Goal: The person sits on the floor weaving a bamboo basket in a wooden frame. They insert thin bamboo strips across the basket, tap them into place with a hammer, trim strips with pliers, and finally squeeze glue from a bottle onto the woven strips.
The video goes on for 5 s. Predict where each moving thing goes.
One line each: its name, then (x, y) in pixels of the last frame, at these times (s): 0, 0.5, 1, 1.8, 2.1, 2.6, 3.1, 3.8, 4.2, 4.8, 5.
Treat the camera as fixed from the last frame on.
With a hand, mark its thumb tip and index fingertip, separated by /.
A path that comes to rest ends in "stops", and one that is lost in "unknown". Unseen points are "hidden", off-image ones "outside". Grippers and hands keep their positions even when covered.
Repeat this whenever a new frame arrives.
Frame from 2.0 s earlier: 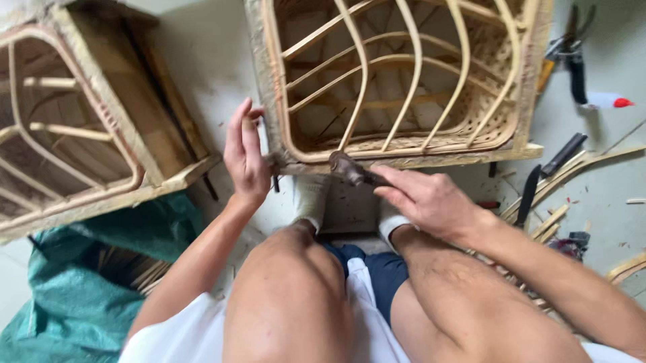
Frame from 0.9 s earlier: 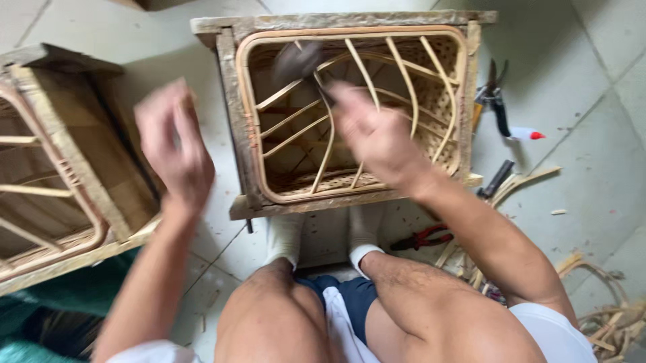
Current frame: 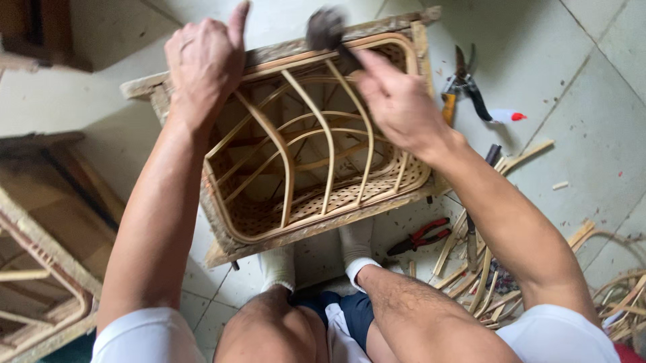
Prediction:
bamboo basket in wooden frame: (308, 141) (306, 136) (296, 128) (299, 135) (305, 133) (314, 118) (309, 123) (308, 123) (311, 128) (279, 79) (279, 79)
dark metal hammer: (350, 58) (459, 54) (457, 89) (428, 231) (393, 238) (265, 244) (211, 171) (264, 253) (196, 112) (460, 10) (463, 4)
left hand: (233, 9)/(217, 62) (253, 167)/(256, 150) (265, 246)/(281, 231) (269, 245)/(272, 224) (277, 238)/(266, 221) (170, 223)/(202, 199) (186, 233)/(212, 200) (171, 236)/(217, 204) (213, 214)/(212, 204) (63, 95)/(69, 88) (205, 154)/(170, 147)
right hand: (367, 75)/(354, 47) (455, 64)/(445, 41) (460, 103)/(444, 109) (434, 243)/(438, 220) (401, 246)/(396, 220) (285, 254)/(266, 226) (225, 184)/(210, 151) (279, 259)/(256, 231) (216, 132)/(204, 100) (433, 9)/outside outside

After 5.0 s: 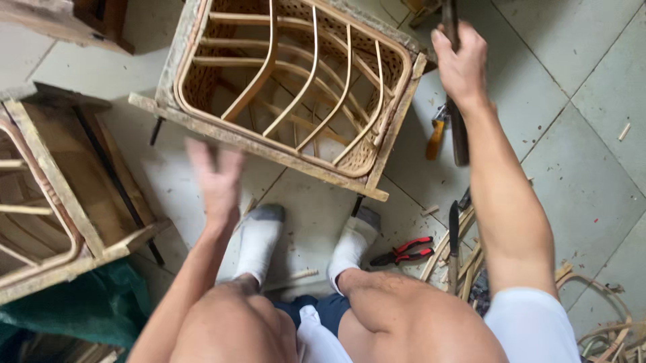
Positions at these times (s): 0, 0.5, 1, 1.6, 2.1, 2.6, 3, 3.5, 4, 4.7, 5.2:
bamboo basket in wooden frame: (293, 81) (283, 100) (289, 105) (286, 113) (294, 104) (301, 115) (297, 126) (278, 119) (284, 128) (290, 119) (288, 122)
dark metal hammer: (452, 45) (420, 140) (427, 126) (404, 86) (367, 80) (387, 170) (400, 229) (423, 227) (399, 225) stops
left hand: (217, 134)/(188, 125) (219, 116)/(203, 88) (246, 204)/(232, 167) (245, 208)/(230, 171) (250, 202)/(232, 164) (245, 198)/(234, 165) (276, 239)/(273, 214) (264, 240)/(265, 219) (215, 211)/(211, 206) (241, 216)/(230, 186) (241, 218)/(233, 191)
right hand: (433, 29)/(441, 25) (410, 136)/(408, 136) (416, 114)/(411, 122) outside/(358, 21) outside/(286, 7) (278, 81)/(267, 70) (395, 238)/(399, 217) (414, 234)/(423, 218) (431, 210)/(433, 204) (487, 120)/(493, 129) (469, 156)/(482, 141)

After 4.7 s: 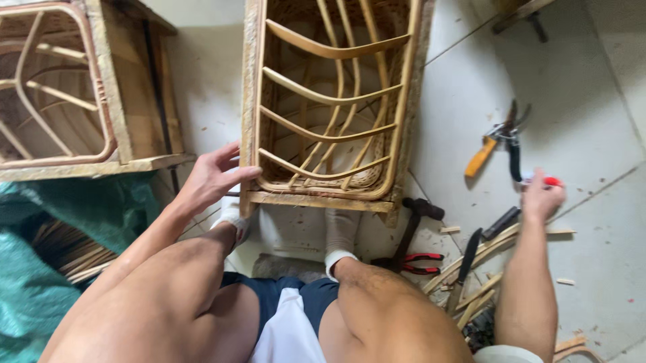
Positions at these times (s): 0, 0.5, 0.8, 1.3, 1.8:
white glue bottle with red cap: (540, 183) (536, 186) (452, 148) outside outside
left hand: (256, 171)/(256, 140) (256, 173)/(257, 146) (246, 138)/(255, 133) (254, 124)/(253, 96) (254, 128)/(250, 97)
right hand: (543, 154)/(548, 167) (511, 183)/(531, 172) (437, 169)/(455, 141) (410, 21)/outside (409, 15)/outside

